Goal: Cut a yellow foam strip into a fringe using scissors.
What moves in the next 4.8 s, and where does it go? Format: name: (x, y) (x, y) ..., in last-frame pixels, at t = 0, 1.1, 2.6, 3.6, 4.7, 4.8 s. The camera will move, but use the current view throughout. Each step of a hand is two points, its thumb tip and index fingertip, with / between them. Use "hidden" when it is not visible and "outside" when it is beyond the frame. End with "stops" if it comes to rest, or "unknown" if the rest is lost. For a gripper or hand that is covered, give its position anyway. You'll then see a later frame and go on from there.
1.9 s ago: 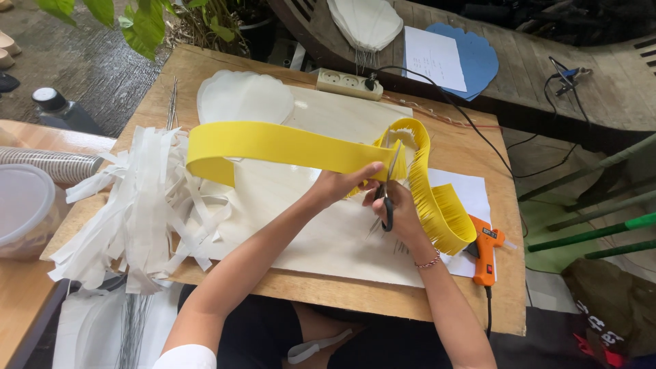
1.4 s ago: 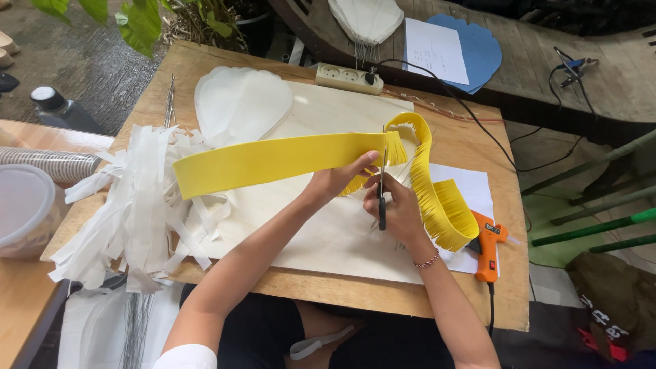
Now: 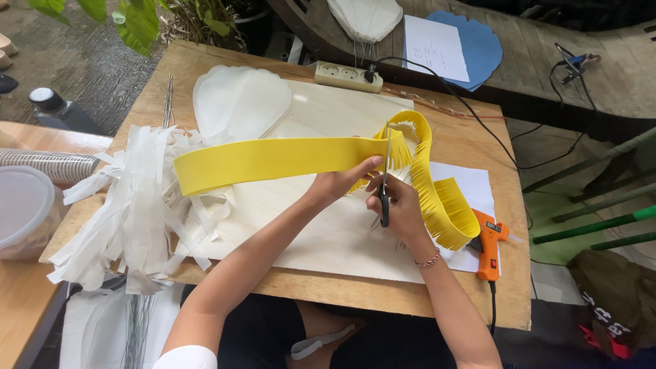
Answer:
left hand: (382, 159)/(376, 149) (387, 170)/(380, 163) (383, 166)/(376, 151) (391, 170)/(383, 160) (380, 156)/(371, 148) (381, 158)/(372, 147)
right hand: (362, 200)/(369, 191) (370, 193)/(376, 191) (363, 194)/(372, 189) (377, 190)/(378, 187) (374, 202)/(361, 189) (376, 203)/(362, 189)

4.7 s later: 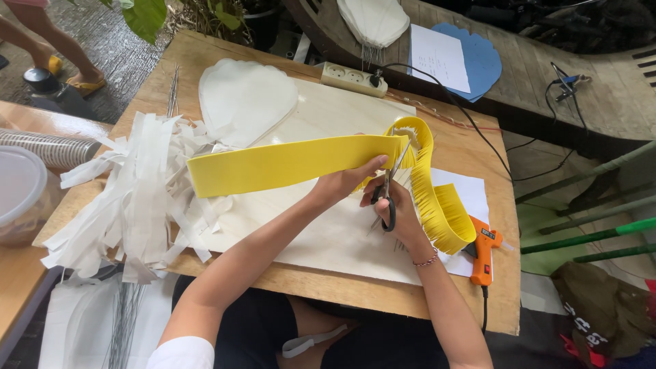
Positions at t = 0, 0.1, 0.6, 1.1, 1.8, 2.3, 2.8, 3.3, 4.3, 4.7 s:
yellow foam strip: (361, 151) (361, 152) (365, 155) (367, 158) (361, 147) (364, 151) (365, 154) (369, 162) (364, 150) (364, 151)
left hand: (387, 158)/(378, 150) (387, 160)/(378, 149) (390, 165)/(380, 154) (392, 169)/(381, 157) (389, 152)/(382, 148) (391, 161)/(381, 150) (389, 163)/(379, 152) (398, 179)/(388, 161) (390, 157)/(383, 149) (392, 159)/(384, 150)
right hand: (380, 203)/(365, 189) (382, 204)/(366, 189) (372, 196)/(371, 192) (375, 192)/(376, 190) (365, 201)/(367, 190) (372, 200)/(369, 190) (370, 196)/(372, 194) (378, 195)/(379, 193) (375, 205)/(370, 192) (369, 201)/(370, 192)

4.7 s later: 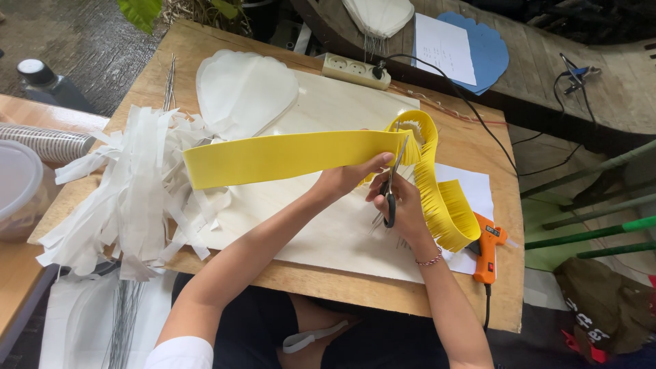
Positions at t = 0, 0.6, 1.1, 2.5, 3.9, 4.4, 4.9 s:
left hand: (395, 154)/(386, 144) (392, 157)/(381, 145) (401, 169)/(390, 160) (391, 151)/(386, 152) (391, 149)/(386, 152) (391, 150)/(386, 154) (395, 159)/(385, 156)

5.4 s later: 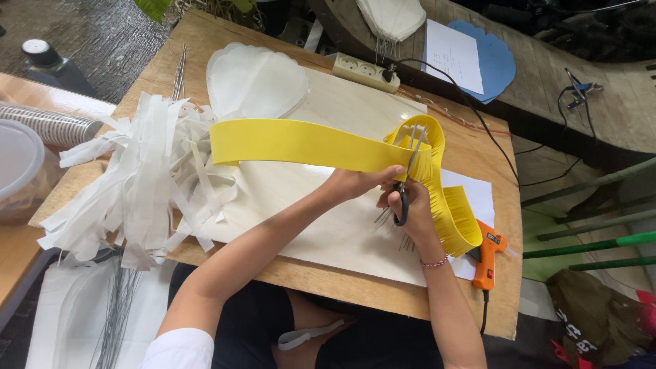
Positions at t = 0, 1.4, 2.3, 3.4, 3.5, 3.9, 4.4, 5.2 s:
left hand: (406, 170)/(397, 172) (398, 160)/(390, 163) (403, 171)/(394, 168) (399, 157)/(390, 144) (396, 158)/(391, 147) (399, 159)/(392, 152) (404, 157)/(394, 150) (406, 160)/(397, 158)
right hand: (390, 193)/(384, 190) (376, 192)/(379, 189) (383, 189)/(384, 187) (379, 196)/(378, 185) stops

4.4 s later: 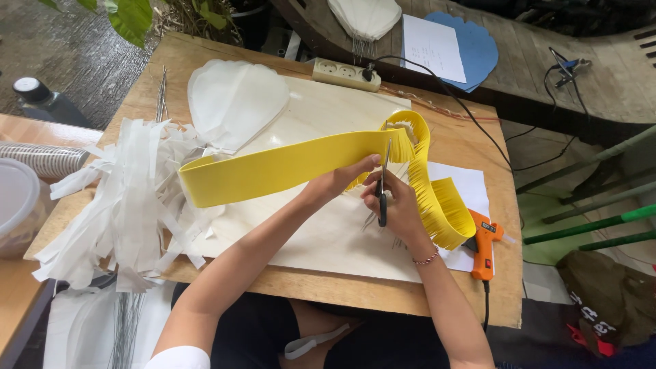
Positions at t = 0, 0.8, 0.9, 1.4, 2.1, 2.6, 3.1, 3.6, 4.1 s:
left hand: (384, 155)/(376, 148) (386, 158)/(380, 157) (385, 162)/(379, 160) (388, 174)/(382, 171) (385, 168)/(380, 163) (378, 150)/(375, 150) (379, 150)/(375, 149) (382, 155)/(375, 153) (389, 164)/(377, 151)
right hand: (359, 199)/(366, 185) (363, 196)/(369, 191) (367, 197)/(368, 192) (372, 193)/(367, 191) (377, 189)/(369, 185) (369, 200)/(362, 183) (361, 197)/(367, 185) (359, 197)/(367, 191) (364, 191)/(367, 188)

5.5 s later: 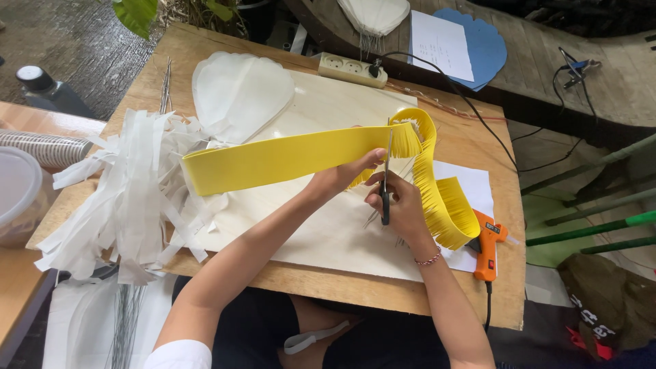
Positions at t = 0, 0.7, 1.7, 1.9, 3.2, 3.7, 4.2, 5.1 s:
yellow foam strip: (359, 144) (361, 148) (365, 154) (365, 158) (360, 147) (361, 149) (365, 155) (367, 156)
left hand: (384, 151)/(374, 136) (385, 156)/(375, 144) (393, 171)/(384, 155) (392, 173)/(382, 155) (386, 152)/(375, 141) (389, 150)/(382, 150) (393, 162)/(388, 166) (390, 161)/(385, 161)

